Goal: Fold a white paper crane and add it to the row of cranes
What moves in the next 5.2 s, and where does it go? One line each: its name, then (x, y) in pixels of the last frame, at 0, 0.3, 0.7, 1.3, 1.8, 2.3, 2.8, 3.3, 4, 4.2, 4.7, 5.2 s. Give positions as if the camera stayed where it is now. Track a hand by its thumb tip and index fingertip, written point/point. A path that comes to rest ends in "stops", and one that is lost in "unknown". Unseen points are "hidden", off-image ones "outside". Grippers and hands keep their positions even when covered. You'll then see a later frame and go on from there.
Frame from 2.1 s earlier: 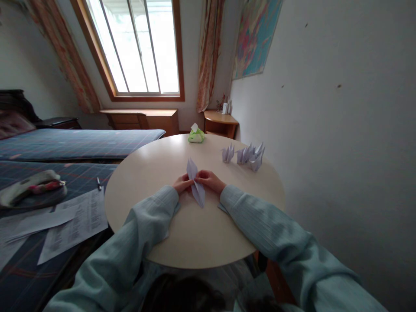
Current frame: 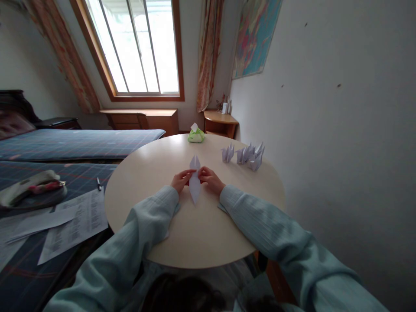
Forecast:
white paper crane: (195, 179) (198, 178) (198, 179) (194, 176) (194, 178) (196, 174) (196, 171) (196, 163) stops
left hand: (194, 174)/(194, 169) (193, 176)/(197, 172) (195, 175)/(195, 174) (193, 173)/(190, 173) (193, 174)/(187, 174) (195, 176)/(194, 174) (193, 173)/(192, 172) (194, 174)/(193, 172) (193, 173)/(188, 172) (193, 174)/(186, 171) (194, 175)/(189, 173) (195, 175)/(193, 174)
right hand: (199, 178)/(201, 175) (202, 175)/(199, 171) (201, 175)/(199, 172) (197, 174)/(198, 175) (197, 176)/(201, 171) (199, 172)/(200, 172) (199, 169)/(200, 170) (198, 172)/(198, 172) (196, 176)/(199, 171) (197, 176)/(201, 165) (196, 176)/(194, 174) (196, 176)/(196, 174)

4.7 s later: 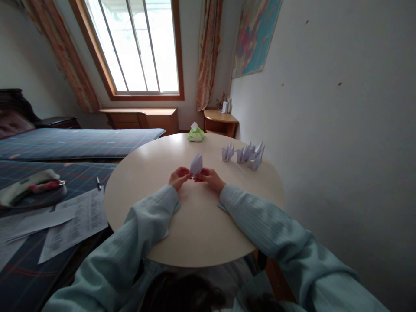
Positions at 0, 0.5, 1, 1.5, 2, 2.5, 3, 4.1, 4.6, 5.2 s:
left hand: (193, 174)/(188, 172) (195, 174)/(192, 173) (195, 176)/(190, 175) (195, 176)/(192, 176) (195, 174)/(191, 175) (195, 174)/(191, 176) (195, 175)/(192, 175) (193, 173)/(193, 173) (197, 178)/(200, 179) (194, 182)/(198, 175)

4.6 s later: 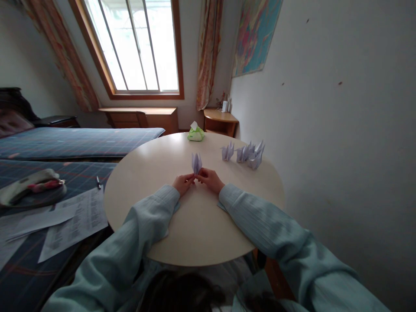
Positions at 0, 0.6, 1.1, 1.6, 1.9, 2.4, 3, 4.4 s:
left hand: (197, 178)/(200, 178) (194, 181)/(198, 175) (194, 181)/(199, 175) (195, 181)/(199, 174) (195, 181)/(198, 173) (196, 180)/(199, 173) (196, 180)/(199, 174) (194, 176)/(192, 173)

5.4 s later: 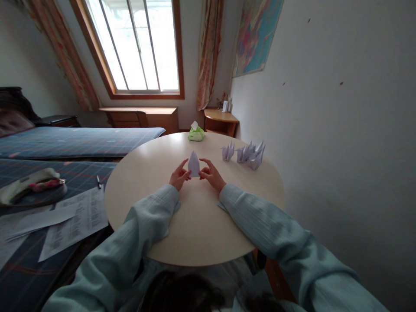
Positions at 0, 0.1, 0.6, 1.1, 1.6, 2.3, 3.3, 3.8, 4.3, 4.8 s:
left hand: (192, 171)/(187, 159) (192, 171)/(188, 159) (191, 171)/(187, 159) (192, 171)/(187, 158) (190, 174)/(196, 170) (192, 172)/(188, 159) (194, 176)/(192, 166) (194, 175)/(194, 172) stops
right hand: (199, 174)/(199, 160) (199, 174)/(199, 160) (199, 173)/(197, 160) (198, 172)/(196, 173) (199, 172)/(196, 172) (198, 172)/(197, 160) (198, 177)/(195, 162) (197, 178)/(195, 177) (195, 176)/(194, 174) (199, 169)/(198, 170)

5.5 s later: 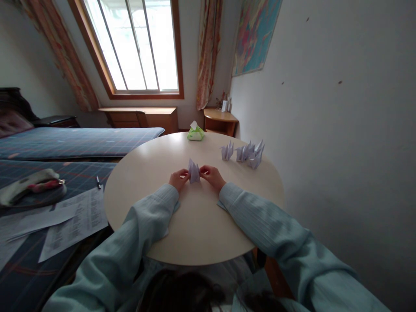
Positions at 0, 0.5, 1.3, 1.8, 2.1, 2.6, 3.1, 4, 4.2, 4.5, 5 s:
right hand: (197, 173)/(198, 174) (199, 172)/(200, 173) (196, 173)/(196, 174) (198, 170)/(205, 163) (196, 173)/(201, 171) (197, 173)/(196, 172) (197, 172)/(200, 166) (197, 173)/(198, 173) stops

